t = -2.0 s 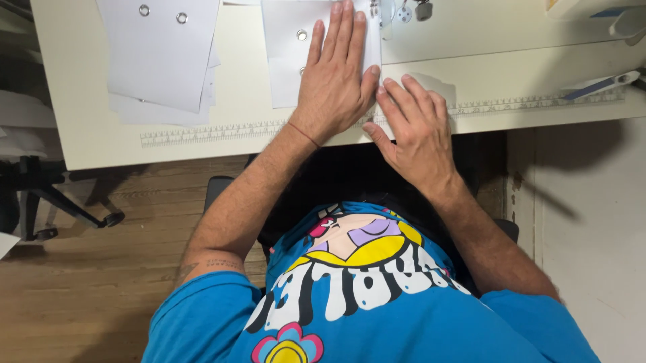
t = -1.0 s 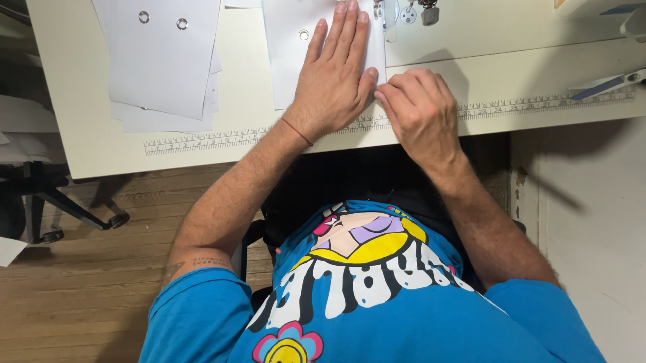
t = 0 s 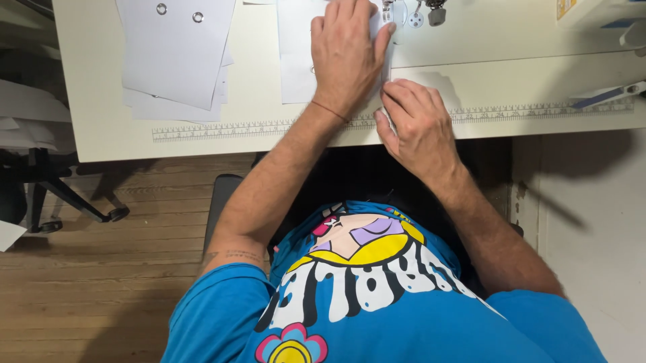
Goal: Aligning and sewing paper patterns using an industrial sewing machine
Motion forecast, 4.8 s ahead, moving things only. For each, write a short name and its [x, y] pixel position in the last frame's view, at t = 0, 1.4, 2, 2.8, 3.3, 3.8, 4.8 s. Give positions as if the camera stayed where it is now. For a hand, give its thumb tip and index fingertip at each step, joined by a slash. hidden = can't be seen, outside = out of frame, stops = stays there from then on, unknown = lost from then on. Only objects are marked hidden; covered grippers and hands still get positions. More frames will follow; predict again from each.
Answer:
white sheet with two metal eyelets: [331, 49] [333, 50] [332, 44] [332, 38] [328, 28] [331, 21] outside
left hand: [394, 23]/[370, 18] [387, 60]/[367, 5] [388, 53]/outside [388, 40]/outside [385, 31]/outside [378, 34]/outside [377, 16]/outside
right hand: [377, 109]/[382, 94] [388, 124]/[385, 91] [382, 119]/[385, 85] [380, 111]/[386, 72] [378, 99]/[385, 57] [377, 92]/[385, 45] [567, 64]/[637, 28]

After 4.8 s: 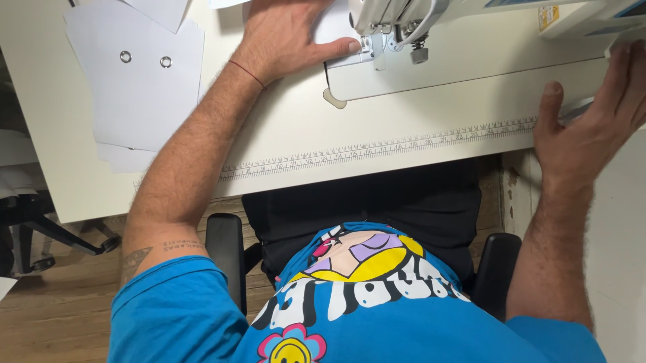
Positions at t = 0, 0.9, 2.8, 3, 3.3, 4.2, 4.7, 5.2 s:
white sheet with two metal eyelets: [315, 25] [315, 25] hidden [289, 10] [283, 5] [251, 15] [290, 77] [290, 77]
white sheet with two metal eyelets: [144, 85] [144, 85] [144, 85] [144, 85] [144, 85] [144, 85] [144, 85] [183, 176]
right hand: [556, 83]/[624, 44] [553, 84]/[592, 54] [576, 130]/[634, 104] [580, 137]/[638, 114] [578, 149]/[635, 128] [549, 172]/[594, 152] [385, 184]/[386, 164] [265, 214]/[243, 139]

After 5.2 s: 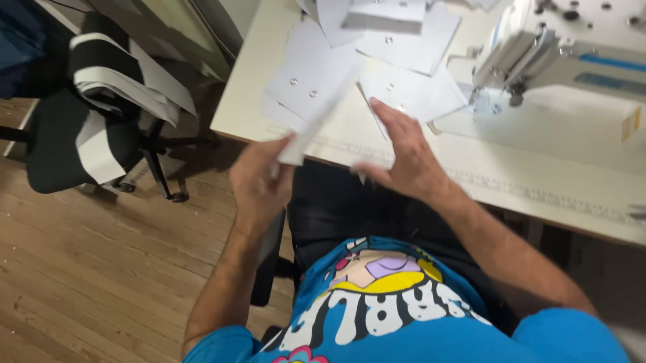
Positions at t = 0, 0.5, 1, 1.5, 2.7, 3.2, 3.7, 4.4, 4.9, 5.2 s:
white sheet with two metal eyelets: [321, 113] [329, 200] [254, 250] [196, 344] outside outside [250, 334] outside outside outside
left hand: [295, 154]/[297, 136] [294, 194]/[289, 177] [206, 294]/[201, 283] outside outside outside outside outside outside outside
right hand: [353, 167]/[375, 102] [347, 199]/[345, 170] unknown

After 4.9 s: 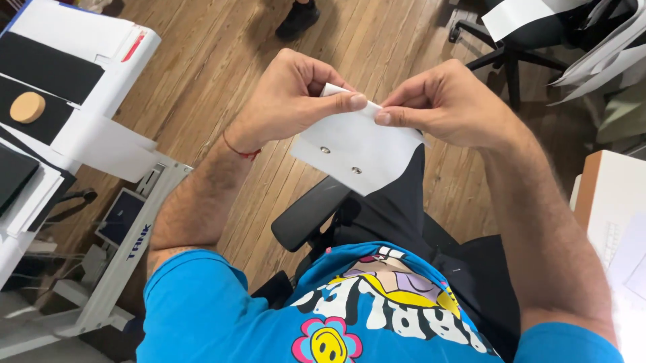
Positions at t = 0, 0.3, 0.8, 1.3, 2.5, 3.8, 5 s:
white sheet with two metal eyelets: [357, 141] [348, 141] [355, 146] [387, 158] outside outside outside
left hand: [366, 102]/[359, 106] [362, 104]/[349, 114] [357, 107]/[352, 110] [403, 116]/[405, 121] outside unknown
right hand: [379, 122]/[375, 121] [383, 132]/[374, 128] [401, 148]/[404, 152] [436, 183]/[429, 179] outside outside outside

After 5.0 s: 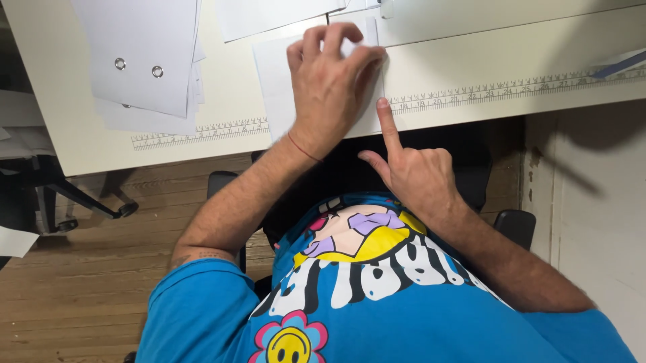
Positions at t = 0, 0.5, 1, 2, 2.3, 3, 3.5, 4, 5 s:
white sheet with two metal eyelets: [318, 86] [321, 83] [321, 65] [316, 51] [319, 49] [315, 57] [314, 61] [315, 57] [317, 53]
left hand: [380, 56]/[375, 49] [388, 89]/[379, 49] [388, 64]/[379, 31] [386, 74]/[382, 21] [385, 76]/[380, 21] [379, 58]/[378, 23] [377, 64]/[372, 24] [375, 60]/[371, 24] [363, 104]/[384, 58]
right hand: [360, 158]/[382, 105] [363, 158]/[384, 112] [359, 144]/[384, 85] [350, 151]/[385, 83] [349, 142]/[384, 82] [344, 137]/[382, 66] [347, 140]/[379, 84] [348, 139]/[379, 83] [588, 34]/outside

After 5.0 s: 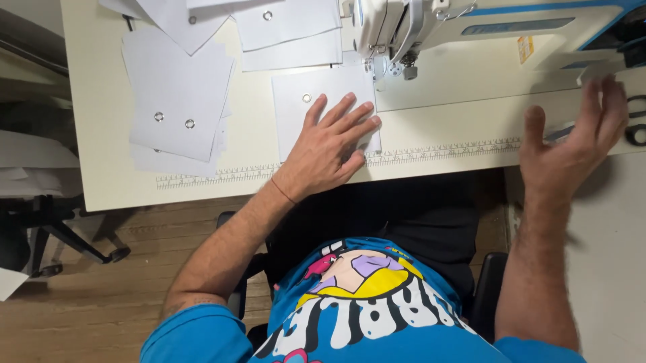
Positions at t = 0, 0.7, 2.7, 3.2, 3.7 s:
white sheet with two metal eyelets: [326, 113] [326, 111] [327, 102] [323, 95] [323, 94]
left hand: [362, 154]/[380, 119] [362, 163]/[380, 118] [347, 129]/[359, 102] unknown
right hand: [532, 108]/[593, 77] [469, 120]/[518, 91] [364, 133]/[372, 113] [363, 136]/[369, 112] [362, 140]/[368, 113]

